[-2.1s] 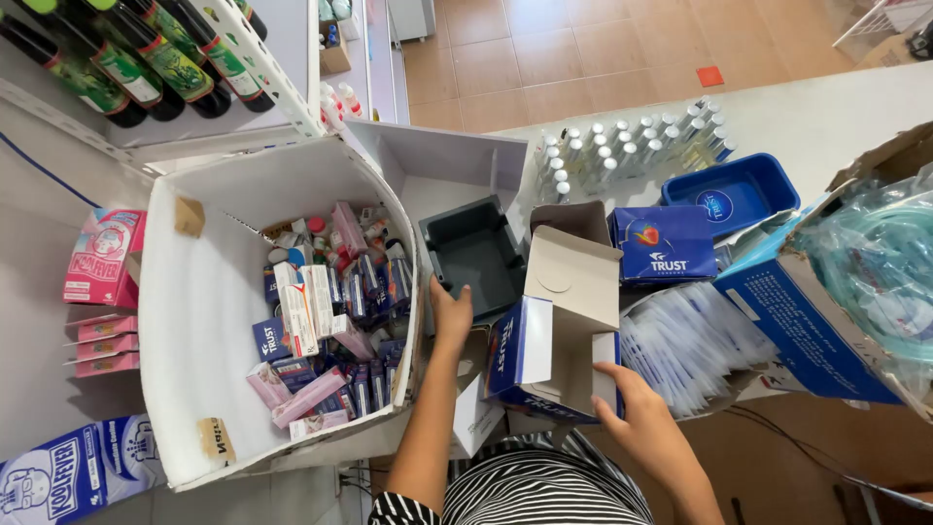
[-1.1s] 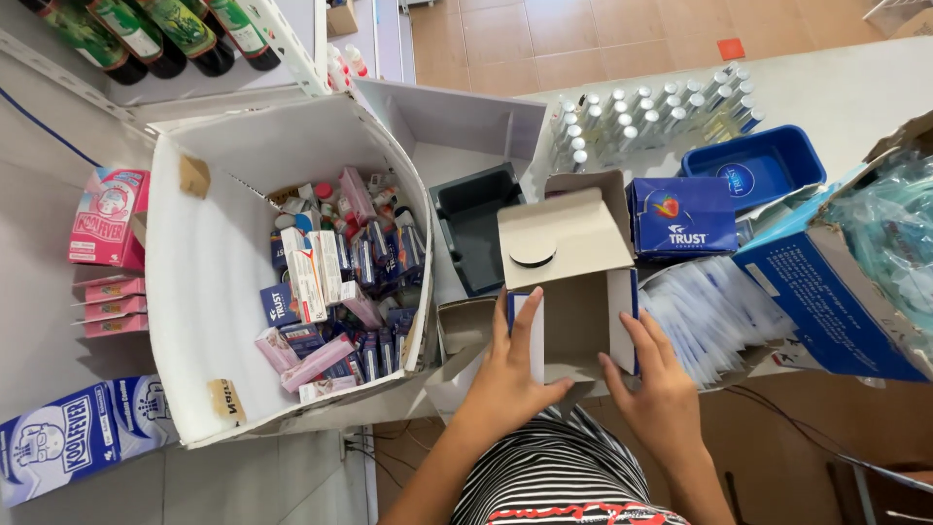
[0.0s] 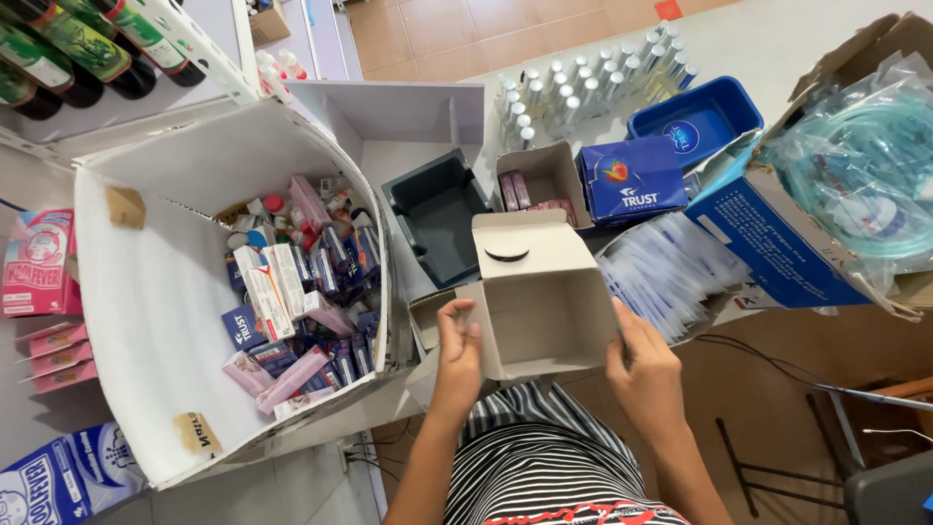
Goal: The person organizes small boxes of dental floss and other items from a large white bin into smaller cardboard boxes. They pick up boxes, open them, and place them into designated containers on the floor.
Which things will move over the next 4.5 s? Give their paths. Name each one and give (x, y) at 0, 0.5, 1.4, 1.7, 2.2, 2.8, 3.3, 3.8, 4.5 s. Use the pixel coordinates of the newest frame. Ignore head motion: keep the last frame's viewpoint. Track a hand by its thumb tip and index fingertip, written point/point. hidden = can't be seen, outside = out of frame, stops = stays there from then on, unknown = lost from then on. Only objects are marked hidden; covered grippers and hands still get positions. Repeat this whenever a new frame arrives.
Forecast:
open empty blue Trust carton: (542, 306) (550, 309) (518, 297) (512, 290) (539, 305) (549, 317) (553, 315) (561, 316) (546, 299)
left hand: (475, 321)/(473, 303) (499, 333)/(470, 303) (467, 310)/(452, 291) (459, 303)/(444, 285) (490, 309)/(476, 290) (503, 325)/(489, 304) (506, 319)/(490, 299) (508, 315)/(494, 299) (495, 314)/(480, 292)
right hand: (614, 335)/(619, 298) (635, 329)/(637, 310) (600, 302)/(595, 303) (573, 323)/(593, 293) (607, 330)/(629, 306) (617, 347)/(634, 320) (623, 348)/(638, 321) (627, 337)/(639, 315) (613, 314)/(620, 295)

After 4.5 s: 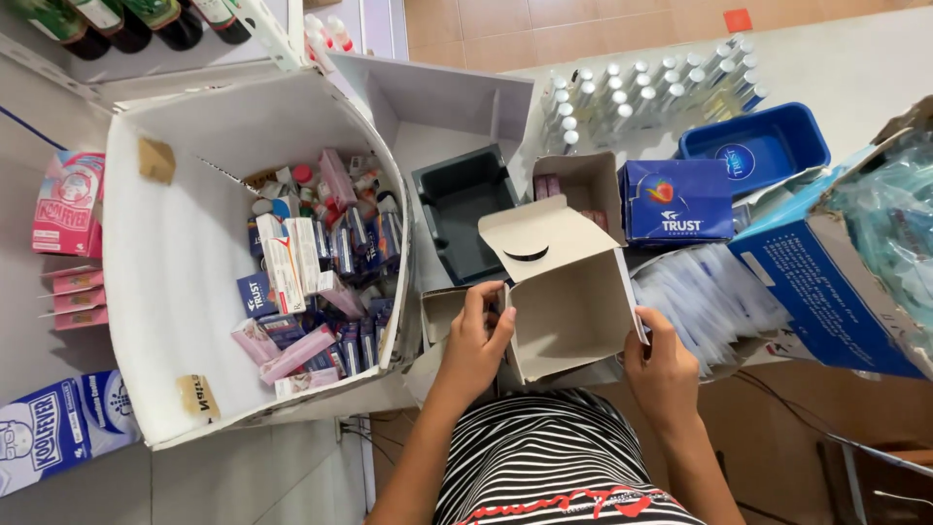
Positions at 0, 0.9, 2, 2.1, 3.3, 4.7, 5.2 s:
open empty blue Trust carton: (566, 303) (526, 298) (532, 289) (529, 290) (464, 224) (491, 225) (482, 205)
left hand: (513, 311)/(500, 288) (479, 313)/(460, 282) (472, 297)/(479, 283) (473, 298)/(480, 282) (459, 309)/(451, 286) (477, 295)/(462, 270) (473, 384)/(459, 327)
right hand: (633, 328)/(643, 310) (603, 321)/(608, 283) (597, 317)/(597, 293) (599, 315)/(596, 294) (522, 247)/(535, 212) (543, 268)/(562, 231) (456, 334)/(457, 316)

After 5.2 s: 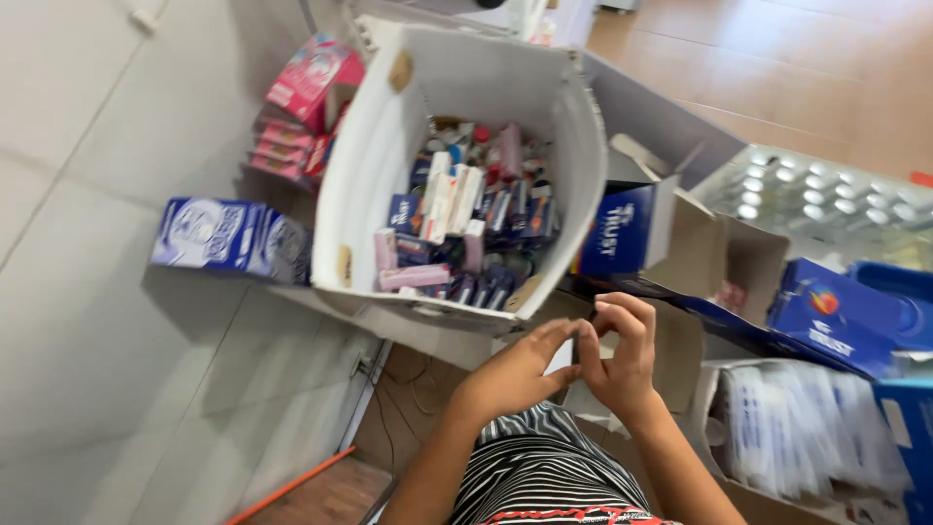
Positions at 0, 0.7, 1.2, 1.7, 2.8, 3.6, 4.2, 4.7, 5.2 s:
blue KoolFever box: (207, 235) (207, 235) (238, 241) (246, 263) (226, 387) (483, 342) (474, 350) (466, 357) (453, 354)
left hand: (581, 374)/(579, 322) (271, 307)/(236, 294) (247, 246)/(180, 268) (251, 285)/(194, 281) (257, 436)/(188, 414) (473, 384)/(422, 352) (457, 382)/(421, 342) (462, 375)/(411, 339) (393, 353)/(410, 336)
right hand: (587, 323)/(605, 305) (341, 334)/(318, 315) (299, 355)/(278, 341) (309, 266)/(319, 254) (345, 391)/(314, 353) (551, 369)/(542, 333) (541, 374)/(527, 343) (512, 342)/(510, 331) (511, 345)/(499, 340)

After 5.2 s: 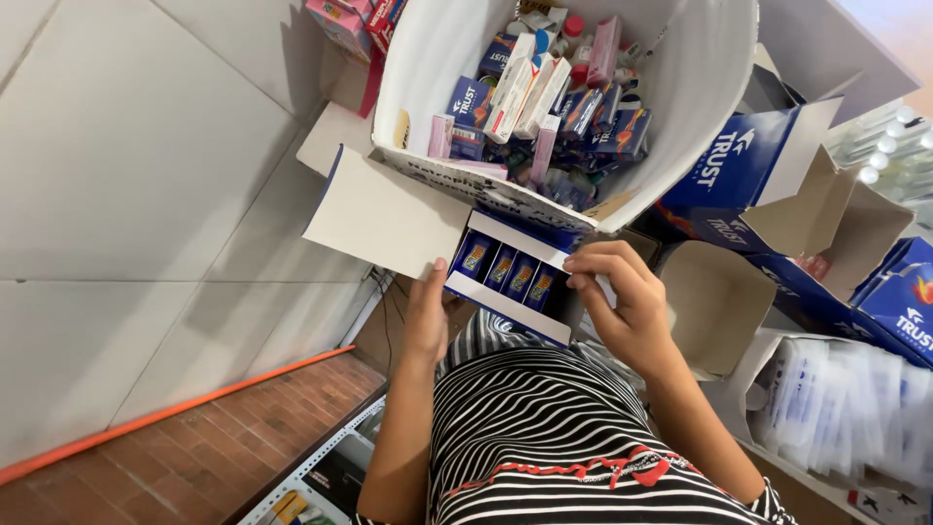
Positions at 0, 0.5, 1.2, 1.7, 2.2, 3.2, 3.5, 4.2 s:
open empty blue Trust carton: (765, 175) (765, 175) (765, 175) (765, 175) (765, 175) (765, 175) (765, 175) (754, 195)
blue KoolFever box: (510, 274) (503, 278) (350, 300) (225, 162) (240, 113) (258, 90) stops
left hand: (439, 263)/(454, 253) (456, 281)/(410, 254) (341, 329)/(296, 301) (278, 203)/(237, 200) (284, 163)/(277, 153) (384, 215)/(377, 191) (424, 247)/(420, 235) (714, 277)/(728, 210)
right hand: (580, 275)/(571, 266) (564, 275)/(557, 249) (443, 251)/(430, 240) (302, 123)/(303, 116) (316, 113)/(308, 87) (442, 325)/(434, 319) (533, 322)/(527, 308) (707, 345)/(716, 325)

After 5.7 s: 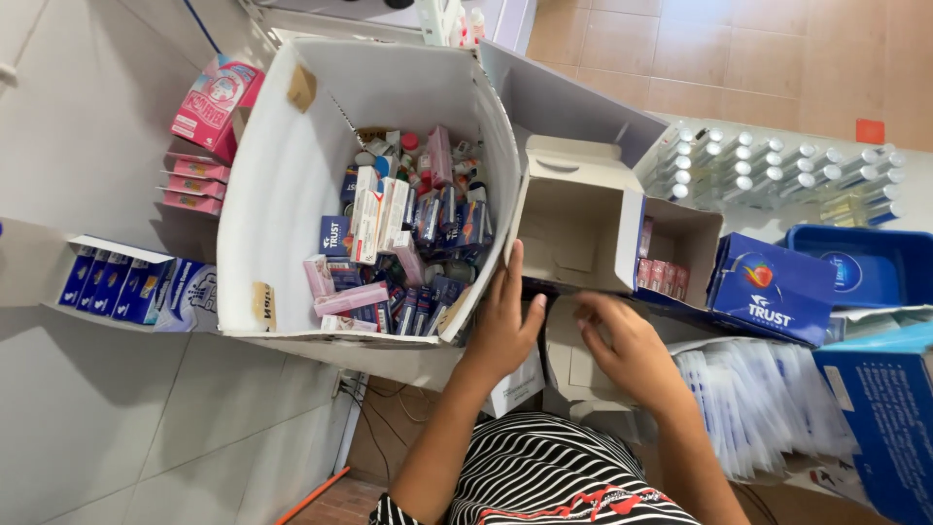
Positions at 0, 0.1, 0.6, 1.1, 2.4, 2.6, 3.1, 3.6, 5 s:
open empty blue Trust carton: (576, 226) (593, 205) stops
bunch of small blue Trust packs: hidden hidden hidden (487, 214) (602, 319) (595, 309) (600, 328) (593, 331) (585, 328)
left hand: (541, 298)/(512, 241) (551, 308)/(517, 246) (473, 184)/(456, 155) (488, 253)/(487, 189) (594, 380)/(588, 290) (586, 356)/(585, 325) (594, 376)/(589, 297) (573, 344)/(551, 280) (536, 303)/(585, 288)
right hand: (584, 324)/(583, 295) (573, 329)/(565, 306) (531, 268)/(522, 252) (515, 283)/(505, 268) (624, 344)/(681, 280) (630, 340)/(680, 277) (601, 343)/(640, 282) (587, 364)/(587, 310) (605, 367)/(610, 310)

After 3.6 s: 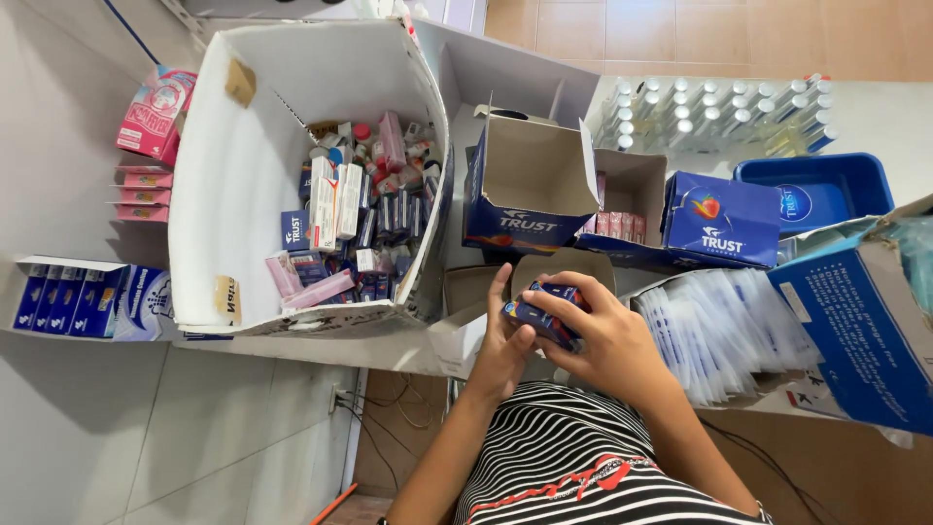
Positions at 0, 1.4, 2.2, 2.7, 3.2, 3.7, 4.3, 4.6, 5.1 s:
open empty blue Trust carton: (532, 184) (532, 184) (532, 184) (532, 184) (532, 184) (532, 184) (532, 184) (530, 193) (604, 278)
bunch of small blue Trust packs: (545, 314) (538, 311) (538, 309) (498, 301) (524, 311) (543, 312) (520, 292) (523, 272) (573, 360)
single small blue Trust pack: hidden hidden hidden (593, 278) (570, 289) (572, 298) (615, 240) (591, 271) (605, 282)
left hand: (525, 328)/(506, 269) (489, 293)/(538, 273) (485, 307)/(517, 270) (468, 299)/(476, 283) (476, 307)/(506, 283) (493, 307)/(518, 285) (545, 298)/(522, 203) (542, 286)/(507, 252) (603, 373)/(562, 330)
right hand: (541, 346)/(532, 293) (559, 347)/(556, 291) (567, 334)/(572, 290) (618, 304)/(625, 282) (590, 313)/(598, 281) (576, 321)/(588, 291) (637, 257)/(662, 219) (611, 296)/(623, 265) (632, 306)/(637, 273)

